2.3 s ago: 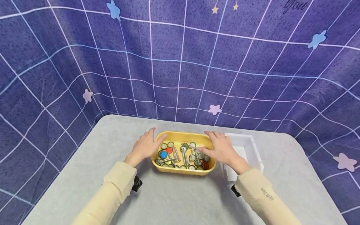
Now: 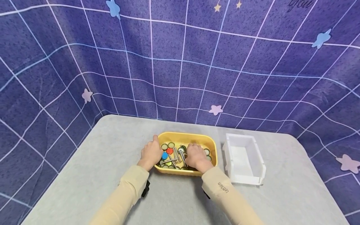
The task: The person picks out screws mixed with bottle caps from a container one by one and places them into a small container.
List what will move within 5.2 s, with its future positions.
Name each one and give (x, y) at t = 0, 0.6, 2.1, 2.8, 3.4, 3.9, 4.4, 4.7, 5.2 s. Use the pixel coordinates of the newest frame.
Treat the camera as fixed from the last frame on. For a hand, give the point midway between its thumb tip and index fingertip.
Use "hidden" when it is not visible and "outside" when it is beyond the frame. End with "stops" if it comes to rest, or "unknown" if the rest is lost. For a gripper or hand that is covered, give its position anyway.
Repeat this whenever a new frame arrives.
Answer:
long silver screw: hidden hidden (192, 145) (205, 137) (226, 135) (240, 139) (240, 153) stops
right hand: (185, 155) (186, 153) (187, 149) (199, 140) (219, 137) (233, 140) (239, 144) (237, 144) (227, 138)

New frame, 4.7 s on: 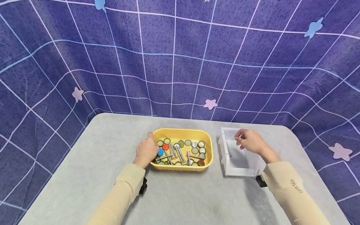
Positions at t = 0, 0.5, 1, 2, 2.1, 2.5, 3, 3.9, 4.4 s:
right hand: (231, 138) (221, 132) (206, 135) (187, 157) (187, 157) (186, 161) (190, 157) (189, 154) (188, 154)

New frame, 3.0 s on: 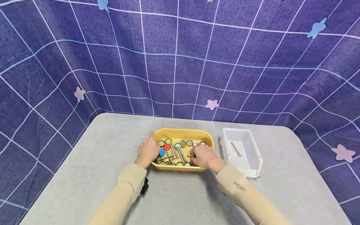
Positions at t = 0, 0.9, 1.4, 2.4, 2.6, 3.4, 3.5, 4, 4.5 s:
long silver screw: (192, 156) (192, 152) (191, 152) (190, 151) (191, 149) (191, 143) (192, 142) (199, 136) (213, 131)
right hand: (191, 157) (191, 154) (189, 155) (186, 152) (185, 151) (186, 146) (187, 145) (194, 138) (208, 133)

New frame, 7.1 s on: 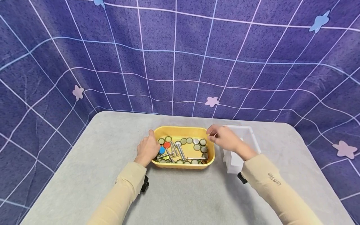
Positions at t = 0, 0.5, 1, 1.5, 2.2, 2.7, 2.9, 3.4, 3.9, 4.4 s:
long silver screw: (196, 159) (196, 159) (196, 159) (196, 159) (193, 156) (193, 156) (193, 156) (193, 154) (193, 151) (192, 146)
right hand: (204, 136) (193, 147) (193, 157) (191, 162) (190, 159) (189, 158) (189, 158) (189, 156) (187, 153) (185, 149)

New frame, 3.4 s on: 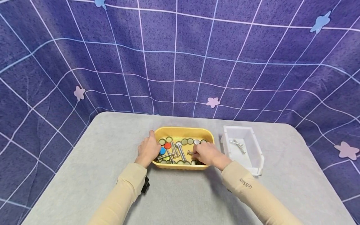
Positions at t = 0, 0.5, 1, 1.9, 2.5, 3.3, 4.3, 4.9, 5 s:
long silver screw: (194, 155) (193, 152) (193, 147) (208, 130) (225, 129) (235, 142) (238, 147) stops
right hand: (190, 157) (188, 153) (186, 150) (203, 133) (221, 133) (229, 138) (217, 132) (198, 135) (195, 136)

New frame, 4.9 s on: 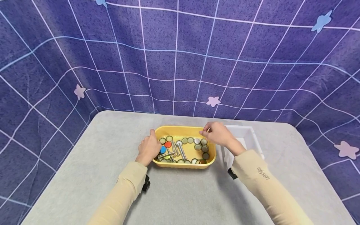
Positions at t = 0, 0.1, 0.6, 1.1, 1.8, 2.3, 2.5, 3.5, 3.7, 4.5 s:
long silver screw: (183, 151) (183, 151) (183, 151) (183, 151) (183, 150) (186, 149) (187, 148) (189, 143) (190, 141) (199, 130)
right hand: (198, 134) (196, 135) (185, 146) (177, 156) (182, 154) (182, 152) (183, 150) (184, 146) (185, 143) (194, 133)

